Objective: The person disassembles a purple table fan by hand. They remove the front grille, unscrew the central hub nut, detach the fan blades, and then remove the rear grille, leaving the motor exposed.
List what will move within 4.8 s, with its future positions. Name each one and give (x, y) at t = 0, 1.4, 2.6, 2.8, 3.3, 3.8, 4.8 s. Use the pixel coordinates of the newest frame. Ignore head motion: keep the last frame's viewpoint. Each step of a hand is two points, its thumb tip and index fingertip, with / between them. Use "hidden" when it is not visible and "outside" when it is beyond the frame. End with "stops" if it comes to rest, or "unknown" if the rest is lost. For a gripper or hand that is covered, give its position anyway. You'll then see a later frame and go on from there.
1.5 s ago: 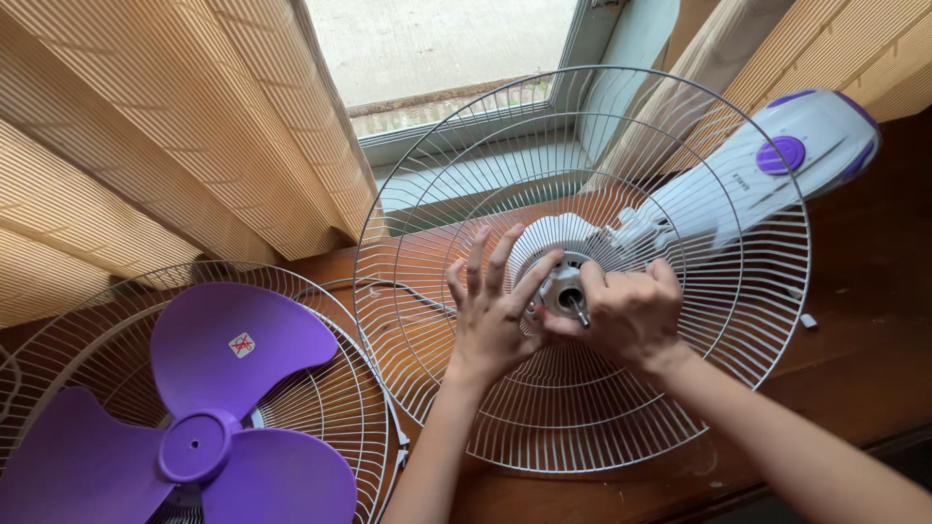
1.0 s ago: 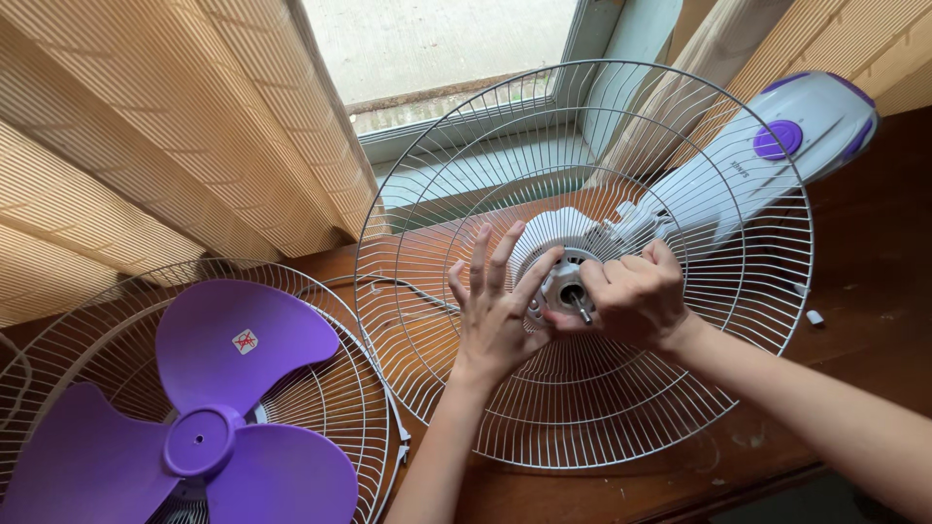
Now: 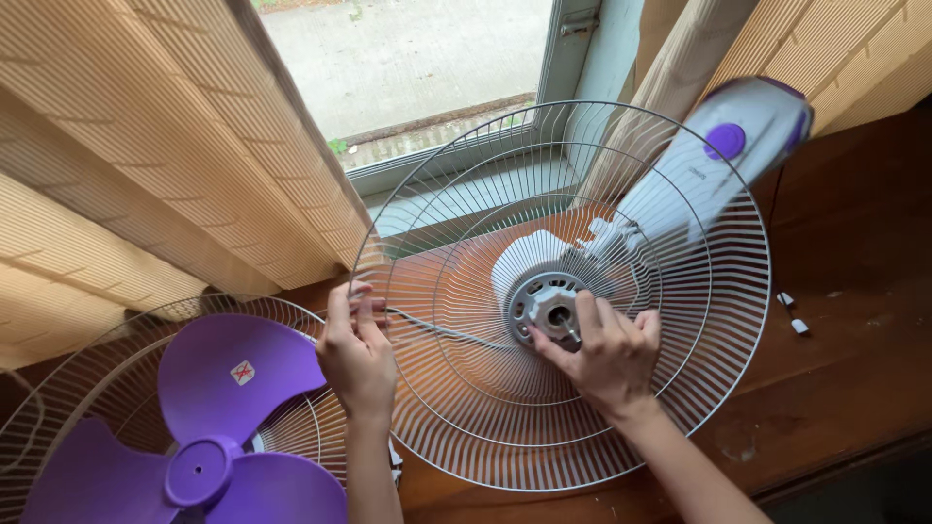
white plastic grille lock nut: (556, 313) (618, 328) (622, 317) (616, 309) (616, 309) (622, 311) (625, 314)
rear wire fan grille: (561, 297) (600, 312) (609, 300) (609, 291) (606, 296) (606, 298) (615, 305)
white and purple fan body with motor: (673, 192) (660, 180) (647, 172) (651, 166) (618, 167) (600, 177) (613, 172)
left hand: (367, 297)/(367, 285) (596, 370)/(599, 283) (623, 359)/(604, 287) (627, 356)/(603, 283) (625, 362)/(602, 284) (612, 344)/(601, 281) (606, 374)/(602, 297)
right hand: (529, 333)/(580, 309) (577, 343)/(630, 322) (590, 316)/(636, 309) (585, 327)/(634, 310) (588, 328)/(639, 309) (601, 314)/(642, 293) (596, 336)/(643, 317)

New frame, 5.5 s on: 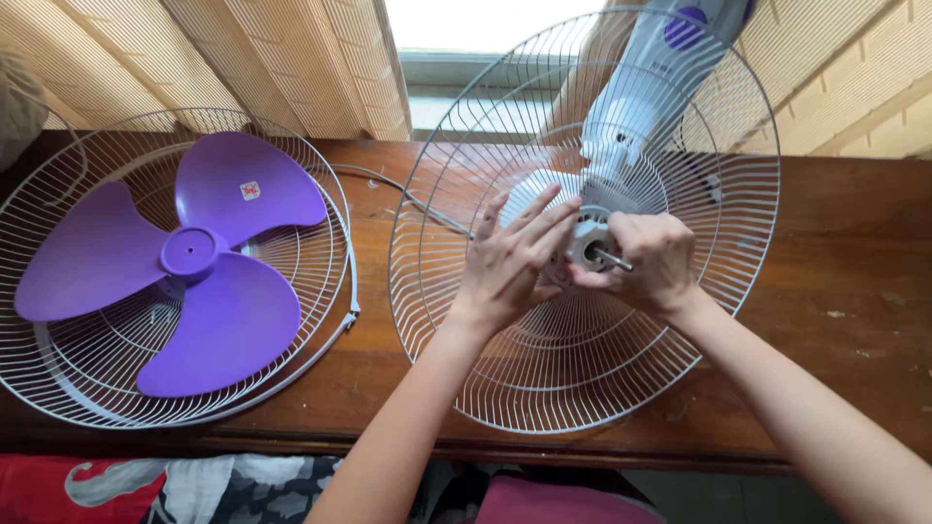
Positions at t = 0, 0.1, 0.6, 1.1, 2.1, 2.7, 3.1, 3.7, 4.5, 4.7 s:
white plastic grille lock nut: (591, 247) (592, 249) (590, 250) (593, 251) (593, 254) (588, 255) (588, 254) (586, 254) (595, 266) (598, 263)
rear wire fan grille: (582, 226) (584, 228) (586, 227) (583, 232) (582, 240) (578, 239) (578, 240) (577, 244) (579, 254) (583, 253)
white and purple fan body with motor: (635, 108) (636, 112) (640, 117) (640, 117) (640, 117) (640, 117) (640, 117) (640, 117) (640, 117) (635, 128)
left hand: (553, 295)/(575, 213) (554, 296)/(576, 214) (553, 295)/(577, 214) (559, 295)/(575, 217) (560, 301)/(577, 220) (559, 295)/(576, 218) (562, 298)/(575, 219) (577, 283)/(559, 205) (597, 293)/(602, 243) (595, 292)/(600, 244)
right hand: (562, 270)/(617, 247) (565, 277)/(621, 248) (595, 282)/(604, 227) (578, 279)/(616, 226) (598, 292)/(596, 228) (584, 281)/(594, 230) (590, 289)/(585, 231) (570, 281)/(602, 229) (755, 155)/(762, 133) (671, 168)/(666, 152)

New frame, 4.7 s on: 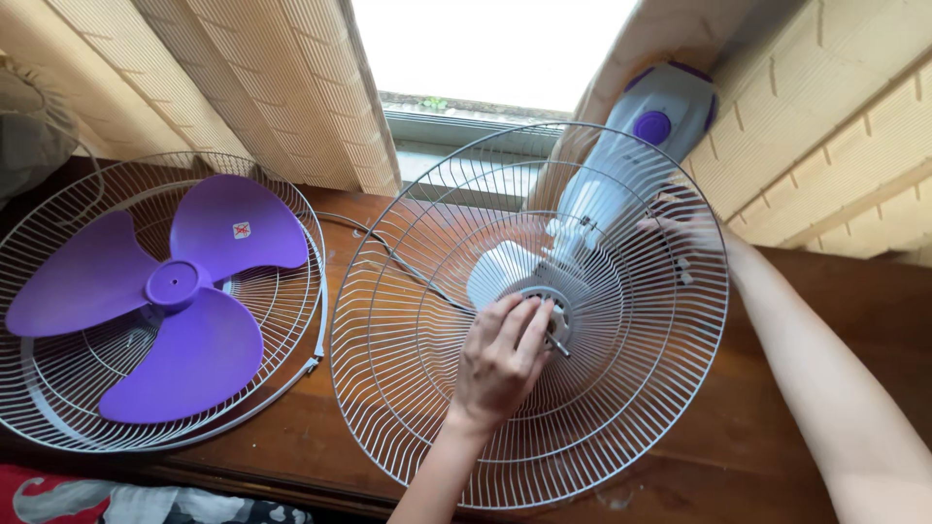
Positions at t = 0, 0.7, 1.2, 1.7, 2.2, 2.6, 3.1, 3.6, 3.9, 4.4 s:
white plastic grille lock nut: (545, 325) (548, 343) (560, 366) (565, 367) (575, 362) (574, 370) (575, 370) (577, 371) (578, 362) (572, 370)
rear wire fan grille: (532, 313) (546, 327) (567, 354) (572, 354) (579, 349) (576, 357) (573, 360) (580, 357) stops
white and purple fan body with motor: (604, 192) (648, 227) (692, 273) (705, 270) stops
left hand: (543, 352)/(545, 306) (544, 365)/(547, 339) (563, 393)/(556, 362) (557, 399)/(551, 346) (554, 403)/(547, 326) (538, 391)/(550, 331) (545, 394)/(550, 331) stops
right hand: (649, 230)/(647, 213) (696, 271)/(683, 241) (719, 294)/(713, 305) (857, 314)/(884, 303) (567, 408)/(614, 361) (544, 379)/(600, 358) (558, 387)/(584, 350) (549, 388)/(588, 345) (558, 379)/(584, 343) (561, 394)/(568, 344)

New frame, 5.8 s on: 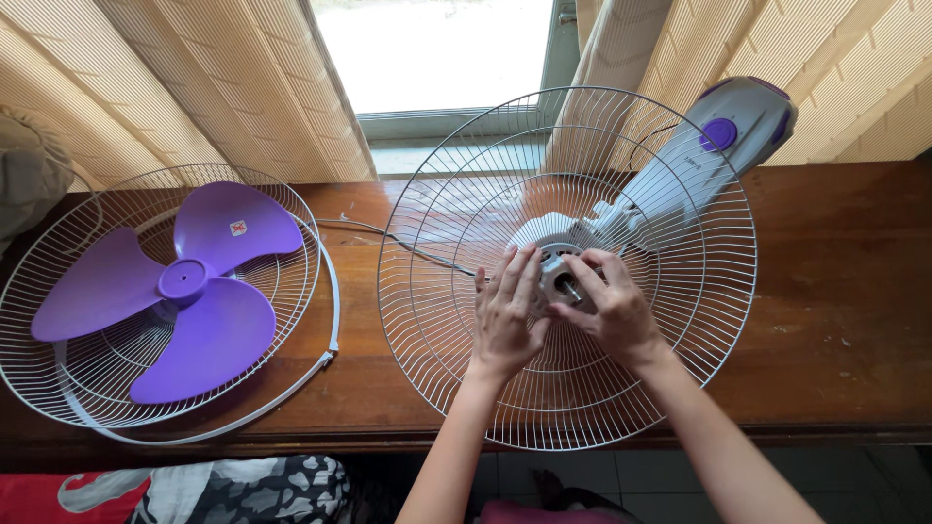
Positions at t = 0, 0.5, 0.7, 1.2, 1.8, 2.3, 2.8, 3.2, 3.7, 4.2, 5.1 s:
right hand: (554, 306)/(567, 257) (553, 310)/(568, 256) (556, 309)/(566, 260) (549, 318)/(573, 253) (560, 301)/(543, 264) (545, 311)/(571, 259) (549, 310)/(552, 258) (549, 308)/(554, 262) (541, 310)/(574, 257) (556, 302)/(549, 260) (555, 309)/(545, 259)

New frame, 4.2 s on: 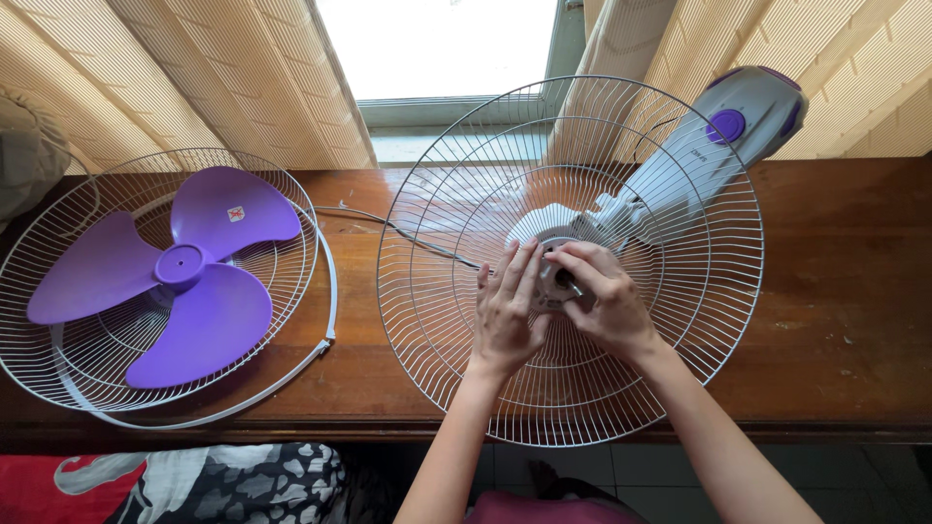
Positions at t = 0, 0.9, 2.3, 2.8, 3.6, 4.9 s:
white plastic grille lock nut: (562, 277) (561, 279) (565, 281) (569, 282) (567, 282) (573, 292)
left hand: (548, 315)/(539, 249) (545, 313)/(537, 249) (545, 342)/(527, 252) (551, 326)/(538, 258) stops
right hand: (560, 297)/(554, 255) (559, 304)/(550, 253) (571, 312)/(562, 265) (551, 305)/(580, 260) (554, 307)/(577, 258) (565, 316)/(575, 265)

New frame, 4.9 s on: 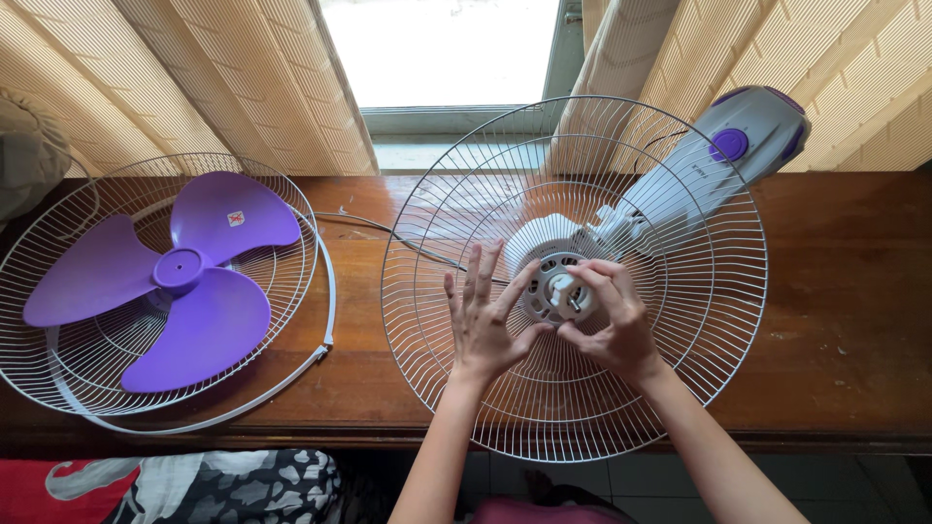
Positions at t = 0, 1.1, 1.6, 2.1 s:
white plastic grille lock nut: (571, 295) (616, 306) (602, 305) (596, 304)
left hand: (552, 329)/(537, 264) (551, 327)/(542, 280) (571, 319)/(555, 288) (569, 304)/(572, 289)
right hand: (562, 319)/(572, 270) (595, 325)/(626, 281) (585, 326)/(612, 281) (584, 326)/(609, 280)

